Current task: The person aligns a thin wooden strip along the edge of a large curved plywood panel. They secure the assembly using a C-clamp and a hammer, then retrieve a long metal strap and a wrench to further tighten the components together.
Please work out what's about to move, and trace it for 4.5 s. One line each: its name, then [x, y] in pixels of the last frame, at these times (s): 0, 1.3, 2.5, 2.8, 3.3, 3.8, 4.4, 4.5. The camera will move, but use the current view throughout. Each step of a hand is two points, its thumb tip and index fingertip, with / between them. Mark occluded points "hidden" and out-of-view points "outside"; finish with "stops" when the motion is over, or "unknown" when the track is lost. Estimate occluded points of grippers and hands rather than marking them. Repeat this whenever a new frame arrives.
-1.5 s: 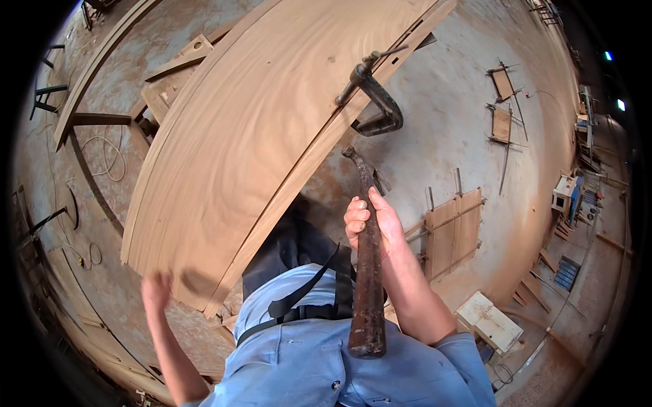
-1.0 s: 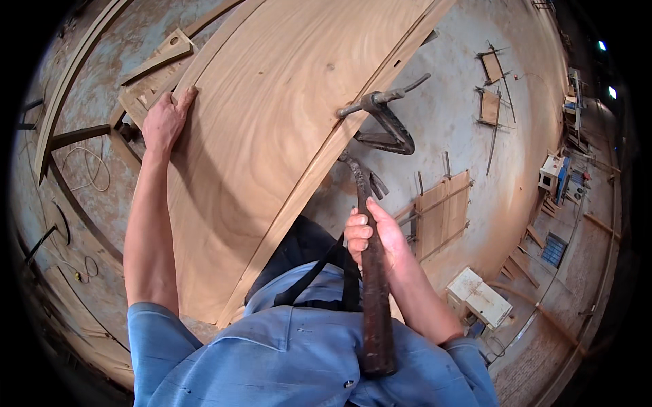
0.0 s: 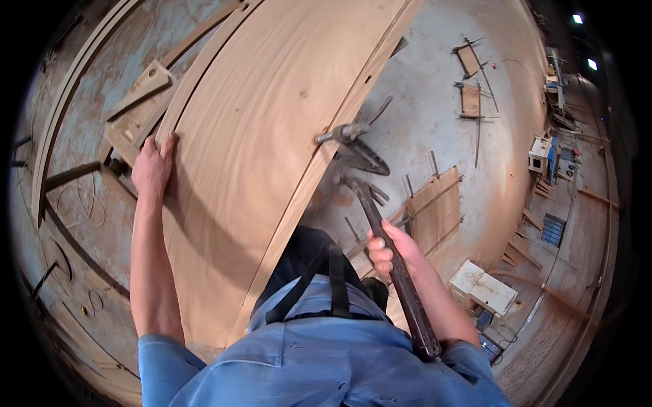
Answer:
claw hammer with dark handle: [388, 247] [411, 187] [446, 162] [463, 128] [490, 57] outside outside [415, 5]
left hand: [171, 136]/[153, 142] [188, 111]/[160, 118] outside [437, 26]/[435, 35] [395, 26]/[392, 25] [395, 23]/[375, 21] stops
right hand: [384, 218]/[374, 233] [407, 154]/[397, 161] [436, 139]/[437, 147] [453, 106]/[454, 113] [487, 55]/[488, 60] outside outside outside

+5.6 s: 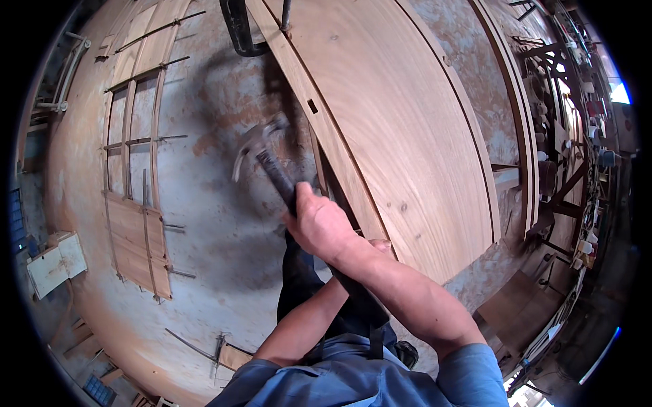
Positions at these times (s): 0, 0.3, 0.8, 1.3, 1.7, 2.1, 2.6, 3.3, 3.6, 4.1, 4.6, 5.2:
claw hammer with dark handle: [311, 219] [314, 224] [325, 223] [308, 192] [303, 168] [276, 152] [294, 163] [393, 114] stops
black C-clamp: [242, 25] [242, 25] [242, 25] [242, 25] [242, 25] [271, 4] outside outside outside outside outside [213, 84]
left hand: [382, 245]/[385, 232] [383, 247]/[383, 228] [386, 240]/[387, 227] [290, 255]/[291, 247] [183, 90]/[187, 82] [246, 40]/[258, 24] [256, 37]/[260, 27] [253, 37]/[271, 20] [230, 21]/outside [247, 43]/[260, 26] [244, 39]/[255, 23] [194, 99]/[200, 98]
right hand: [287, 218]/[306, 202] [293, 218]/[313, 205] [306, 220]/[327, 209] [290, 192]/[310, 183] [283, 167]/[302, 155] [263, 157]/[284, 148] [279, 175]/[304, 159] outside outside outside outside [195, 120]/[228, 118]

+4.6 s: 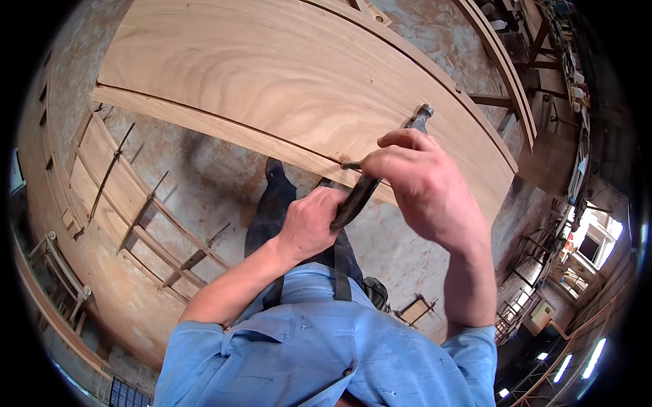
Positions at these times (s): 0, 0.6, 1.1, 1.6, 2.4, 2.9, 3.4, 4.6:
claw hammer with dark handle: [438, 158] [438, 158] [438, 158] [441, 163] [357, 301] [279, 276] [273, 266] [449, 213]
black C-clamp: [357, 195] [340, 256] [387, 251] hidden hidden hidden hidden hidden
left hand: [338, 213]/[342, 200] [336, 268]/[340, 264] [353, 223]/[376, 208] [294, 162]/[312, 136] [357, 48]/[373, 21] [360, 53]/[359, 32] stops
right hand: [393, 182]/[378, 164] [398, 296]/[402, 276] [402, 274]/[396, 280] [439, 180]/[454, 165] [380, 277]/[367, 271] [311, 254]/[305, 240] [307, 244]/[297, 233] [441, 207]/[434, 213]

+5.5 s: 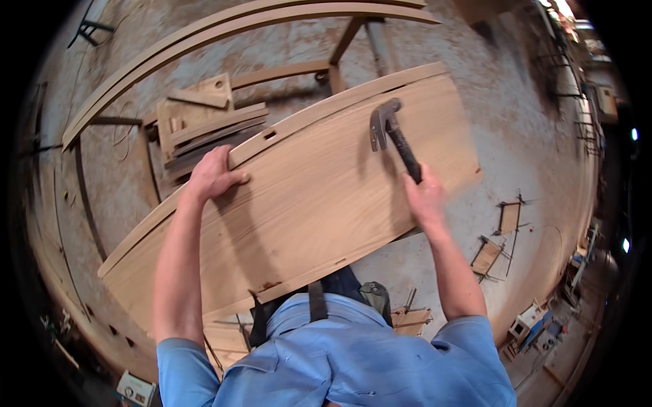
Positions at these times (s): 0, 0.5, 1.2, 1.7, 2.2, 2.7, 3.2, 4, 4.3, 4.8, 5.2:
left hand: [244, 177]/[232, 154] [247, 176]/[232, 151] [241, 179]/[231, 153] [230, 165]/[223, 138] [213, 174]/[191, 160] [446, 99]/[433, 81] [542, 175]/[541, 169] [566, 149]/[562, 152] [578, 147]/[571, 146] [581, 143]/[579, 145] [585, 138]/[584, 139]
right hand: [406, 175]/[415, 164] [367, 143]/[373, 109] [325, 134]/[316, 102] [379, 300]/[381, 294] [438, 291]/[436, 287] [508, 263]/[503, 263] [532, 239]/[526, 238] [565, 189]/[560, 187] [571, 179]/[568, 178] [578, 172]/[576, 171] [585, 164]/[582, 163]

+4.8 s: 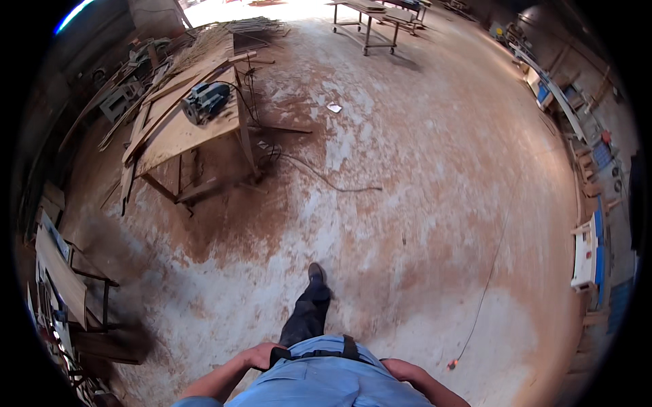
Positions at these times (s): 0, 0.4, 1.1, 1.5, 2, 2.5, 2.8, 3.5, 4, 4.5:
left hand: [276, 368]/[287, 358] [311, 225]/[317, 220] [330, 87]/[334, 90] [323, 53]/[326, 55] [318, 30]/[318, 32] [288, 21]/[287, 24] [285, 32]/[284, 36] [277, 20]/[276, 24] [285, 18]/[287, 20] [286, 16]/[289, 17]
right hand: [378, 376]/[374, 373] [408, 256]/[401, 256] [385, 83]/[382, 89] [367, 51]/[367, 56] [347, 25]/[346, 30] [322, 10]/[323, 14] [301, 8]/[301, 10] [273, 14]/[274, 15] [263, 23]/[263, 23] [257, 25]/[261, 26]

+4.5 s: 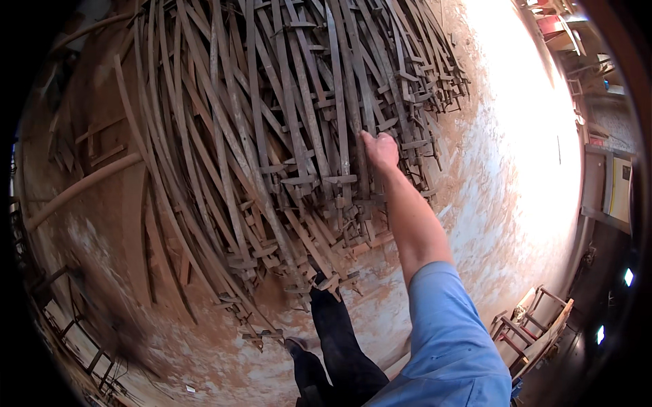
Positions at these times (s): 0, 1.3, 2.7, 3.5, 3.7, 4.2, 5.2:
long metal bar clamp: [361, 76] [483, 191] outside outside outside outside [100, 383]
long metal bar clamp: [367, 79] [491, 186] outside outside outside outside hidden
left hand: outside outside outside outside outside outside [105, 388]/[105, 389]
right hand: [360, 135]/[375, 142] [501, 259]/[509, 273] outside outside outside outside [70, 366]/[71, 366]

